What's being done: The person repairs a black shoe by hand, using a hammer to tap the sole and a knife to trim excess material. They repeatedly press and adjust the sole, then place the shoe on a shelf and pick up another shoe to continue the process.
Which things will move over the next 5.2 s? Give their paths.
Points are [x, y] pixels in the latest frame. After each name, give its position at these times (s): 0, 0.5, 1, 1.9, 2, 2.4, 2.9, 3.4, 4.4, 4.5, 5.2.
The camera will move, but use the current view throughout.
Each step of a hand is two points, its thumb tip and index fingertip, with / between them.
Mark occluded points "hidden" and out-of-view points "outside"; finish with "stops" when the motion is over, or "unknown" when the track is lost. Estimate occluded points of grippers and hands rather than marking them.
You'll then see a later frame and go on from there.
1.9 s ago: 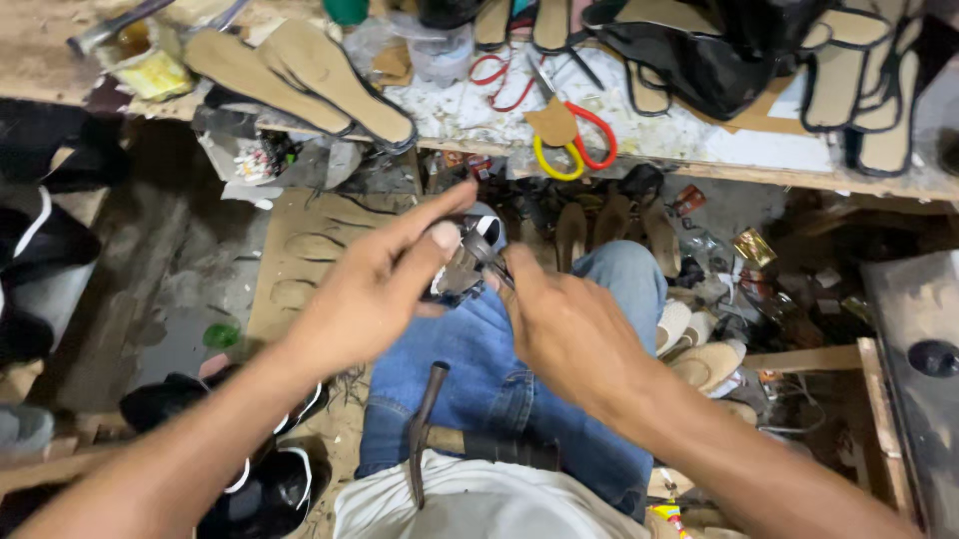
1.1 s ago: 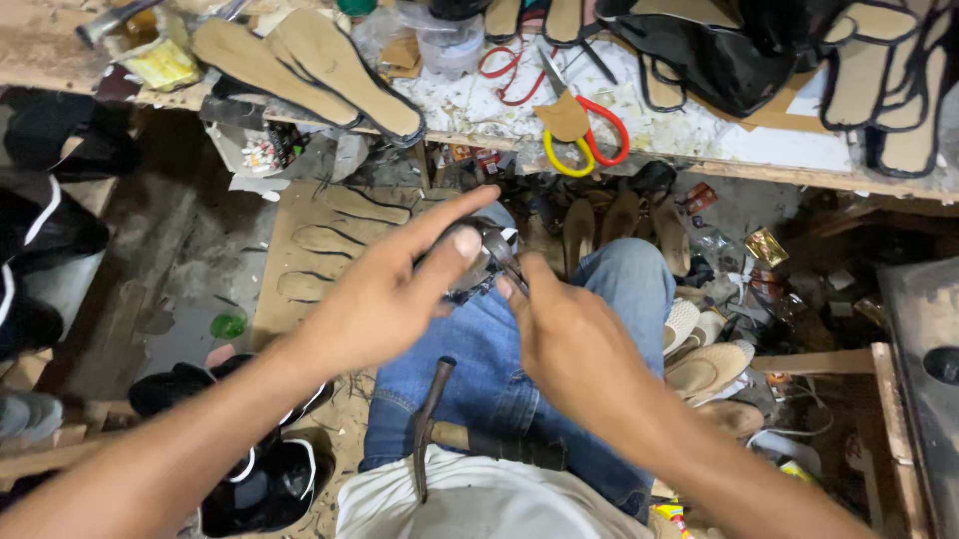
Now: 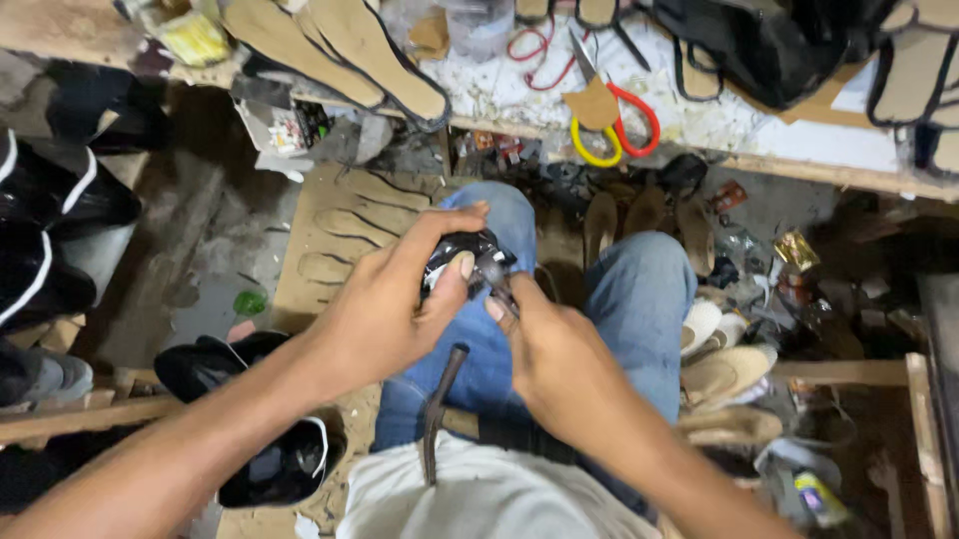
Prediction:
black shoe on a wooden last: [462, 258] [429, 276] [483, 193] [508, 177] [510, 179] [517, 173] [531, 172] [472, 181] [648, 227] [645, 220] [636, 238]
metal pincers: [498, 283] [461, 300] [484, 268] [483, 264] [480, 267] [502, 272] [506, 266] [674, 60] [678, 73] stops
hammer with black-wrapped handle: [462, 424] [462, 424] [462, 424] [462, 424] [462, 424] [462, 424] [462, 424] [462, 424] [504, 400] [585, 349] [692, 283]
left hand: [465, 266]/[470, 221] [410, 298]/[419, 255] [450, 246]/[446, 207] [457, 219]/[462, 195] [458, 222]/[462, 200] [478, 235]/[468, 196] [494, 218]/[490, 189] [464, 158]/[403, 84] [688, 127]/[698, 163] [675, 127]/[669, 150] [652, 145]/[636, 160]
right hand: [504, 320]/[512, 297] [472, 342]/[472, 314] [483, 276]/[488, 270] [481, 255]/[484, 253] [484, 261]/[488, 255] [498, 255]/[491, 281] [503, 260]/[502, 274] [665, 83]/[683, 42] [575, 390]/[569, 348] [638, 336]/[642, 309] [753, 253]/[697, 263]

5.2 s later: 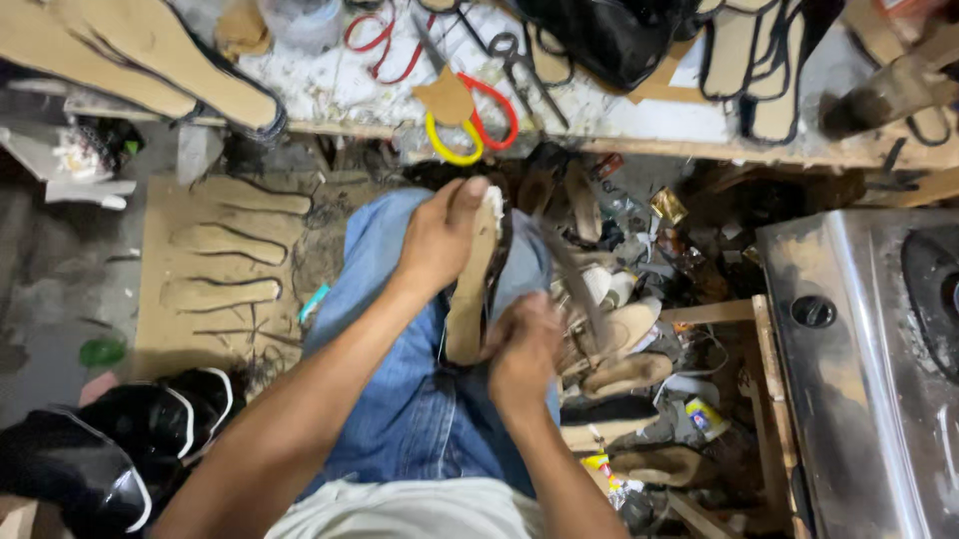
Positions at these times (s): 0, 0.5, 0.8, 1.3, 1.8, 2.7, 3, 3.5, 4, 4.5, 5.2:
black shoe on a wooden last: [477, 277] [456, 282] [445, 288] [334, 248] [304, 286] [285, 304] [325, 311] [197, 325] [194, 297] [203, 306] [186, 297]
hammer with black-wrapped handle: [557, 292] [580, 283] [560, 283] [610, 343] [490, 370] [551, 349] [509, 360] [551, 409] [365, 340] [352, 289] [322, 476]
left hand: [473, 178]/[469, 186] [452, 182]/[452, 184] [438, 197]/[431, 190] [299, 166]/[374, 135] [217, 222]/[373, 184] [428, 335]/[424, 263] [352, 341]/[345, 249] [106, 269]/[200, 262] [21, 221]/[143, 209] [45, 207]/[183, 200] [61, 157]/[172, 200]
right hand: [579, 301]/[532, 309] [554, 297]/[521, 301] [529, 282]/[497, 304] [451, 397]/[464, 392] [458, 390]/[454, 376] [554, 393]/[519, 432] [516, 405]/[464, 419] [458, 488]/[430, 420] [350, 367]/[309, 415] [335, 334]/[314, 364] [332, 494]/[343, 454]

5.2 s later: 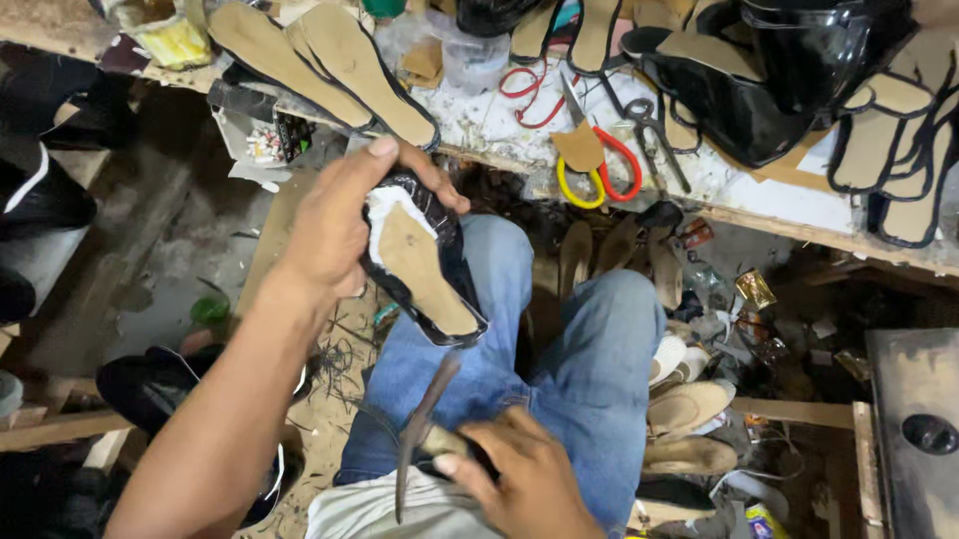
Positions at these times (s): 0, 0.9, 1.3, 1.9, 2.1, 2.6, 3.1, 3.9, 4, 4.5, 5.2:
black shoe on a wooden last: [420, 258] [485, 308] [480, 319] [534, 319] [528, 328] [485, 415] [514, 367] [566, 460] [562, 471] [533, 360] [484, 271]
left hand: [384, 141]/[430, 184] [378, 142]/[472, 170] [414, 179]/[503, 211] [524, 261]/[496, 179] [543, 242]/[528, 178] [515, 355]/[523, 283] [530, 412]/[490, 305] [526, 488]/[531, 356] [525, 508]/[547, 373] [505, 433]/[533, 278] [462, 218]/[404, 173]
right hand: [456, 459]/[470, 426] [523, 408]/[564, 362] [567, 350]/[588, 319] [595, 341]/[513, 333] [581, 343]/[501, 336] [534, 343]/[514, 304] [523, 383]/[498, 300] [585, 497]/[617, 420] [591, 529]/[598, 419] [505, 413]/[512, 384] [541, 260]/[537, 263]

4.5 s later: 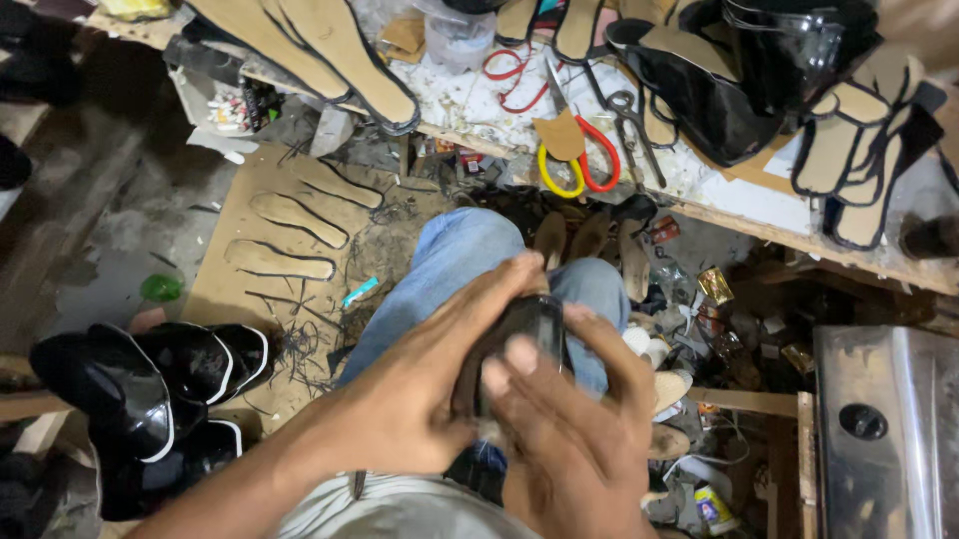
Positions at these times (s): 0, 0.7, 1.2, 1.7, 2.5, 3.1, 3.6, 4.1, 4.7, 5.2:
black shoe on a wooden last: [517, 344] [464, 255] [429, 205] [435, 200] [449, 221] [436, 210] [397, 209] [383, 178] [386, 175] [408, 188]
metal pincers: [631, 129] [631, 129] [624, 89] [670, 89] [505, 242] [473, 225] [555, 185] [489, 257] [522, 207] [621, 81]
left hand: [484, 417]/[520, 262] [444, 200]/[384, 151] [388, 140]/[341, 115] [423, 140]/[383, 111] [456, 197]/[423, 147] [432, 165]/[397, 127] [362, 140]/[331, 115] [370, 151]/[295, 113] [359, 135]/[295, 111] [369, 144]/[322, 115]
right hand: [488, 397]/[498, 367] [521, 247]/[516, 249] [630, 120]/[650, 106] [638, 112]/[666, 104] [491, 270]/[484, 283] [473, 239]/[483, 234] [544, 161]/[536, 184] [485, 276]/[502, 297] [513, 224]/[517, 200] [534, 164]/[542, 133]

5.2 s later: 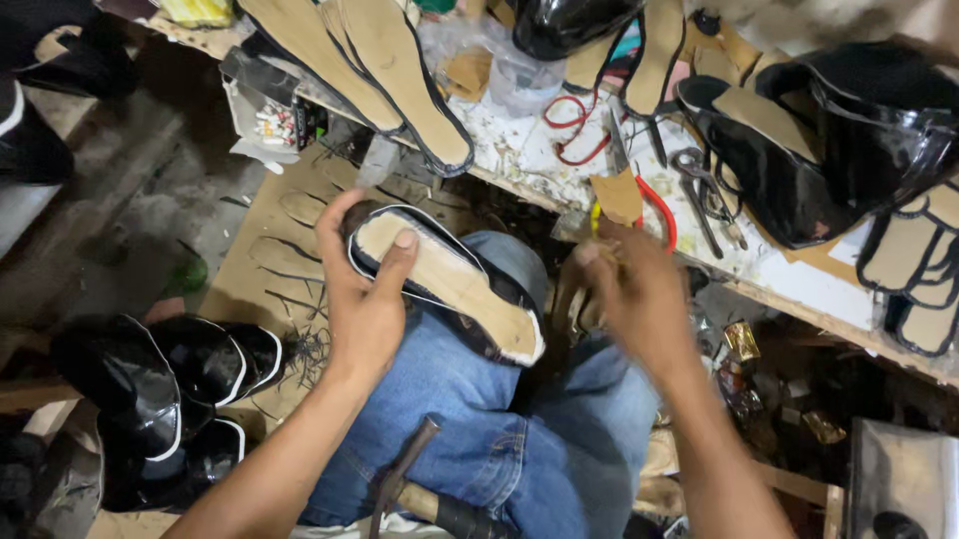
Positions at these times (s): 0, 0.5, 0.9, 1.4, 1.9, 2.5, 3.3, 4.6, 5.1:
black shoe on a wooden last: [447, 284] [449, 317] [442, 337] [477, 319] [474, 325] [459, 335] [459, 294] [524, 361] [536, 344]
metal pincers: [698, 190] [709, 189] [710, 198] [800, 228] [536, 336] [730, 222] stops
left hand: [410, 237]/[362, 195] [392, 313]/[371, 269] [401, 395]/[377, 332] [447, 355]/[435, 298] [415, 378]/[434, 313] [451, 285]/[459, 280] [405, 286]/[411, 234] [463, 302]/[468, 262] [514, 347]/[524, 256]
right hand: [585, 263]/[598, 227] [701, 226]/[733, 199] [731, 197]/[744, 189] [812, 251]/[771, 243] [532, 371]/[540, 337] [595, 302]/[612, 280] [485, 405]/[513, 330] [528, 343]/[571, 271] [554, 376]/[573, 344]

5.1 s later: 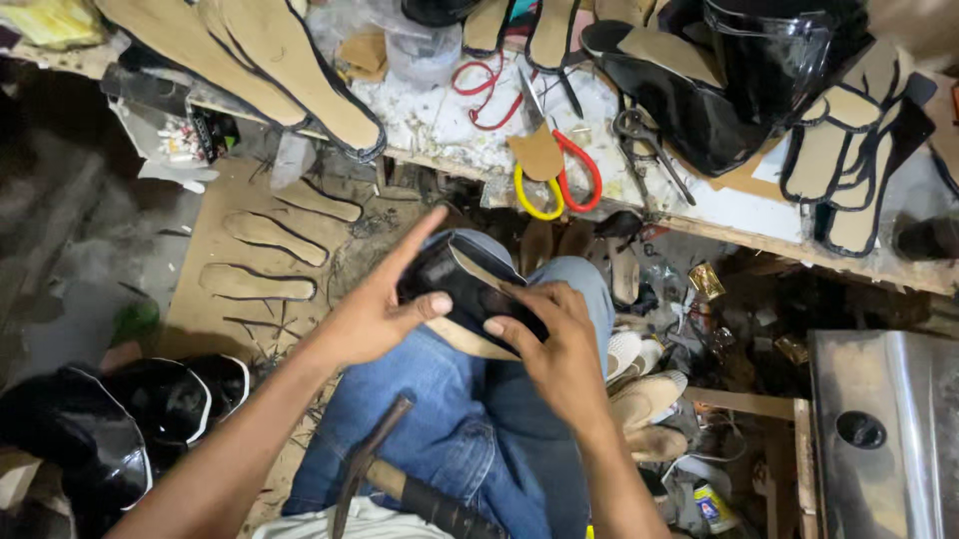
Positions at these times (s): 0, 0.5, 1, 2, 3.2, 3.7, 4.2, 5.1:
black shoe on a wooden last: [472, 296] [502, 309] [496, 302] [490, 309] [494, 315] [501, 320] [469, 328] [418, 350]
left hand: [449, 301]/[441, 211] [459, 345]/[468, 314] [464, 331]/[463, 311] [470, 308]/[430, 233] [474, 323]/[443, 245] [477, 320]/[443, 245] [458, 281]/[379, 206] [426, 300]/[385, 220]
right hand: [497, 325]/[511, 291] [493, 357]/[496, 343] [489, 333]/[498, 324] [516, 324]/[543, 269] [515, 343]/[549, 284] [523, 370]/[561, 299] [500, 374]/[518, 335] [431, 371]/[459, 299]

